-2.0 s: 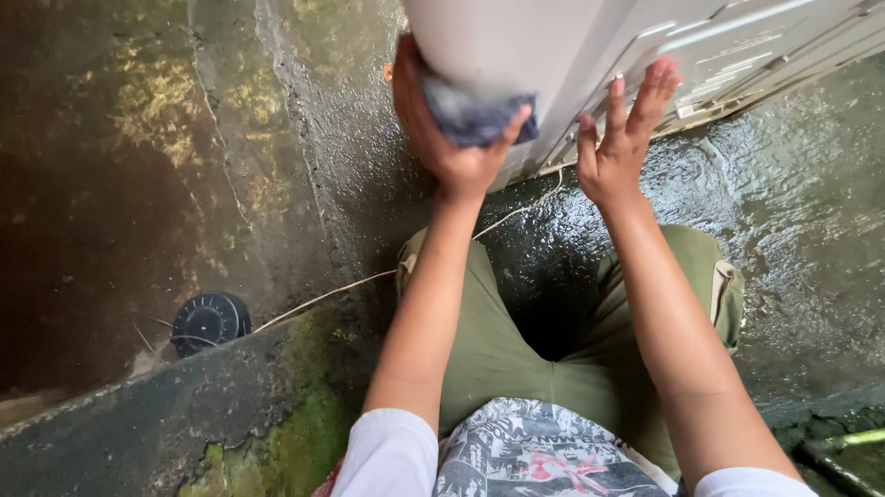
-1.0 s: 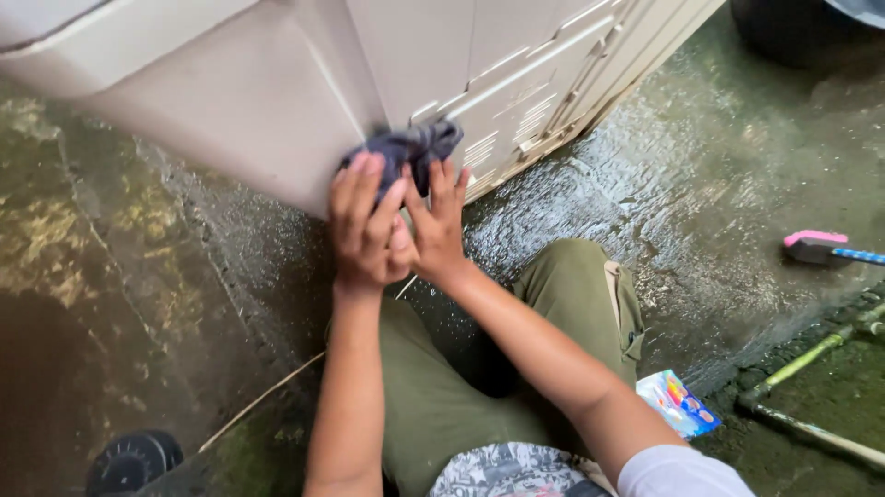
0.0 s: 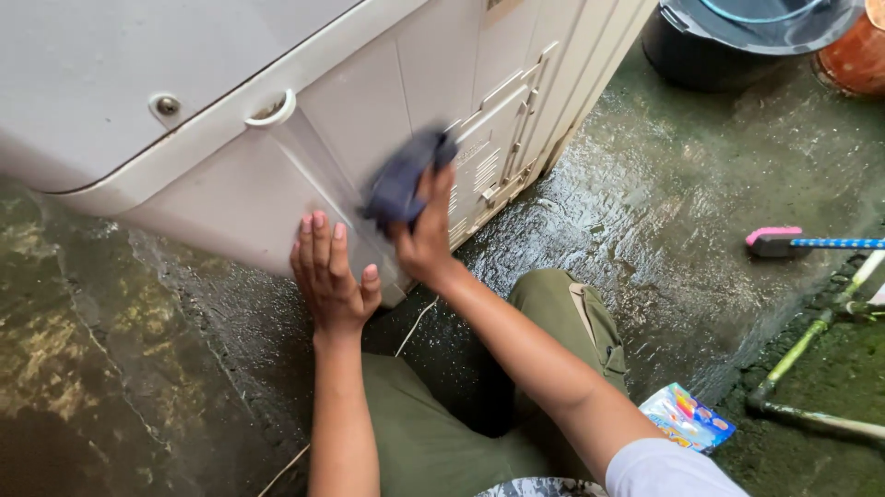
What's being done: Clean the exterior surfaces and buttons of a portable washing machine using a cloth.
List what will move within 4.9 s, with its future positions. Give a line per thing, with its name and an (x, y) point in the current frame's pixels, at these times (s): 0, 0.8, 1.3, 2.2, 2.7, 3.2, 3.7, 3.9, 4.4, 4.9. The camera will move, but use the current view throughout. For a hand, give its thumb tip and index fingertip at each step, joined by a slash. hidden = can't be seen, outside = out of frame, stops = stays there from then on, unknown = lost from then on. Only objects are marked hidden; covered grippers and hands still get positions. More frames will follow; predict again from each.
blue-grey cleaning cloth: (408, 177) outside outside outside (490, 77) outside (485, 19) (565, 10) (488, 83) (471, 115)
left hand: (371, 265)/(340, 227) (463, 102)/(454, 42) (469, 113)/(444, 53) (470, 110)/(450, 46) (479, 116)/(450, 49) (484, 123)/(450, 50) (482, 134)/(449, 84) (479, 127)/(445, 64) (475, 134)/(439, 73) (480, 141)/(438, 70)
right hand: (397, 214)/(435, 164) (555, 10)/outside (570, 19)/outside outside (482, 132)/(477, 90) outside (457, 83)/(464, 21) (529, 49)/outside (474, 124)/(469, 90) (450, 168)/(446, 135)

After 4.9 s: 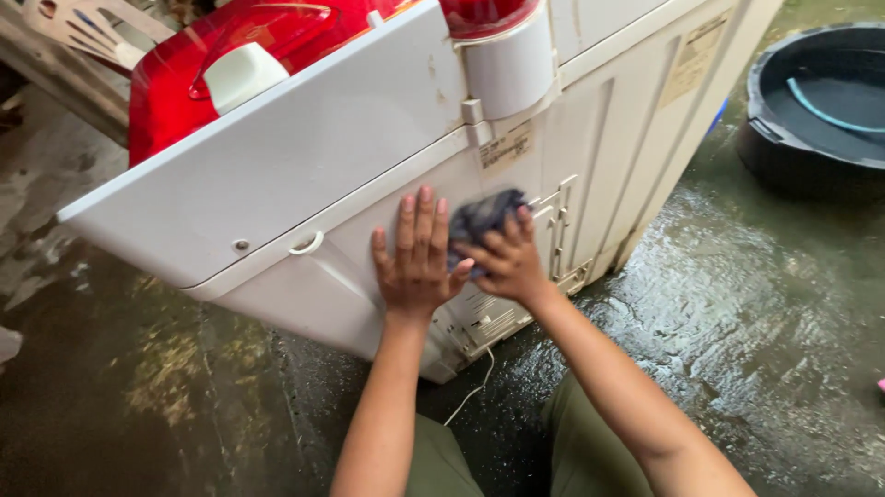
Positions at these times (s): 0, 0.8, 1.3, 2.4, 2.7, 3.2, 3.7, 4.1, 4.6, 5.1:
blue-grey cleaning cloth: (484, 226) (528, 230) (524, 228) (460, 262) (483, 257) (450, 264) (523, 212) (559, 183) (543, 219) (544, 224)
left hand: (470, 256)/(440, 200) (466, 264)/(436, 200) (430, 297)/(412, 244) (418, 308)/(400, 268) (421, 306)/(396, 266) (429, 302)/(399, 263) (430, 298)/(395, 263) (432, 295)/(396, 263) (430, 293)/(392, 264) (432, 298)/(395, 270)
right hand: (465, 267)/(456, 243) (490, 259)/(512, 230) (514, 246)/(511, 226) (457, 291)/(452, 260) (470, 275)/(479, 248) (441, 293)/(426, 264) (513, 224)/(537, 190) (547, 193)/(571, 154) (530, 244)/(540, 205) (537, 245)/(545, 204)

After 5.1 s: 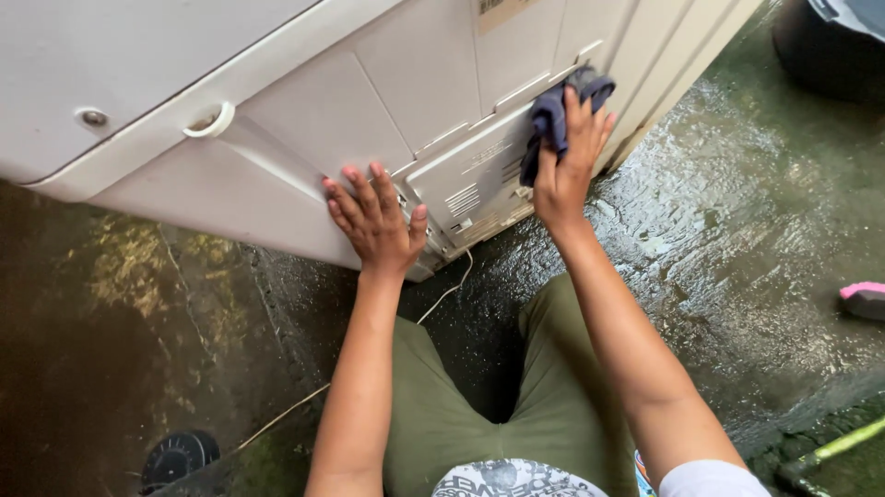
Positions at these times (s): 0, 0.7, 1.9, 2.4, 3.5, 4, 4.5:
blue-grey cleaning cloth: (564, 115) (465, 150) (427, 209) (425, 217) (426, 235) (411, 223) (420, 235)
left hand: (419, 203)/(374, 168) (425, 212)/(368, 164) (362, 230)/(313, 191) (351, 240)/(316, 196) (368, 247)/(332, 208) (363, 262)/(330, 205) (368, 267)/(341, 214)
right hand: (551, 142)/(570, 87) (432, 184)/(449, 130) (409, 243)/(391, 211) (408, 252)/(393, 221) (410, 250)/(400, 232) (388, 249)/(373, 232) (410, 266)/(393, 249)

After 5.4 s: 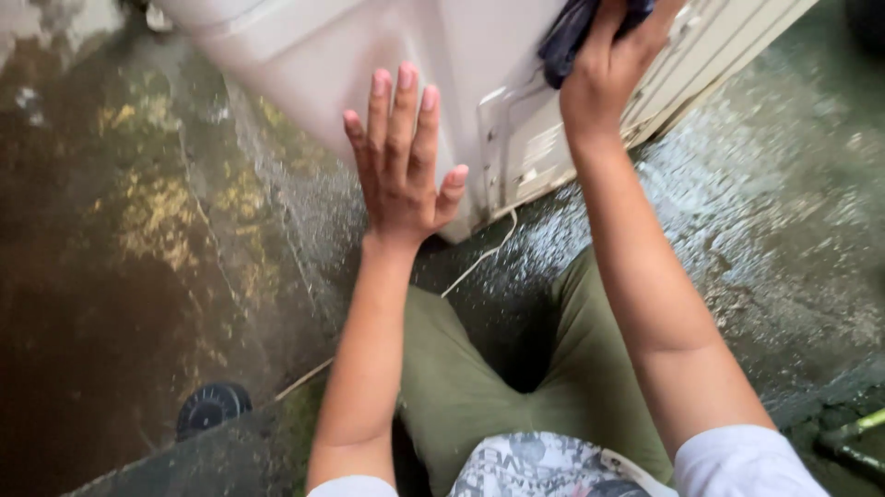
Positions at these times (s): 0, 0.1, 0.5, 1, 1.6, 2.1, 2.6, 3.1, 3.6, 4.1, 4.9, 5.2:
blue-grey cleaning cloth: (584, 28) (580, 2) outside outside outside hidden hidden hidden hidden hidden hidden hidden
left hand: (459, 167)/(428, 89) (477, 137)/(449, 45) outside unknown

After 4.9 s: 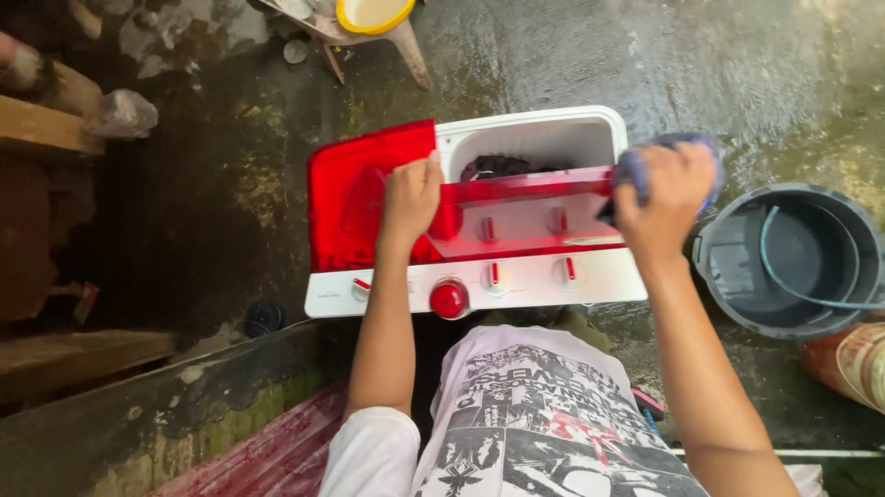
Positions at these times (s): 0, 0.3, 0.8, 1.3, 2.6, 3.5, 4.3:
blue-grey cleaning cloth: (664, 171) (458, 175) (542, 176) (531, 170) (639, 168) (685, 167) (663, 191)
left hand: (436, 154)/(434, 178) (372, 153)/(412, 159) (365, 164)/(419, 132) (361, 168)/(434, 157) (455, 162)/(451, 171) (647, 112)/(614, 141) (641, 113)/(611, 147)
right hand: (638, 170)/(644, 155) (418, 199)/(420, 160) (513, 179)/(514, 158) (510, 181)/(509, 149) (601, 181)/(615, 146) (692, 142)/(672, 145) (674, 160)/(650, 164)

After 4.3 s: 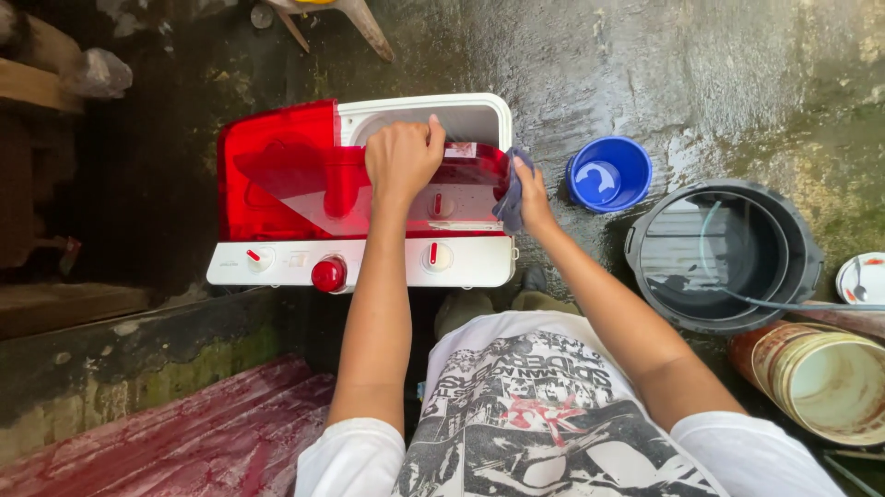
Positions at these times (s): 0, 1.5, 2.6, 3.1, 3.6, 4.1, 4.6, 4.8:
blue-grey cleaning cloth: (513, 189) (483, 183) (288, 169) (406, 170) (282, 172) (243, 178) (195, 224) (175, 199)
left hand: (435, 119)/(422, 148) (433, 131)/(427, 156) (228, 159)/(247, 162) (228, 159)/(241, 164) (231, 158)/(238, 147) (187, 185)/(210, 144) (188, 227)/(184, 189) (158, 197)/(150, 173)
right hand: (518, 160)/(507, 162) (480, 159)/(480, 144) (261, 193)/(249, 158) (385, 160)/(390, 148) (262, 192)/(247, 158) (227, 203)/(206, 172) (188, 214)/(177, 173) (226, 183)/(222, 157)

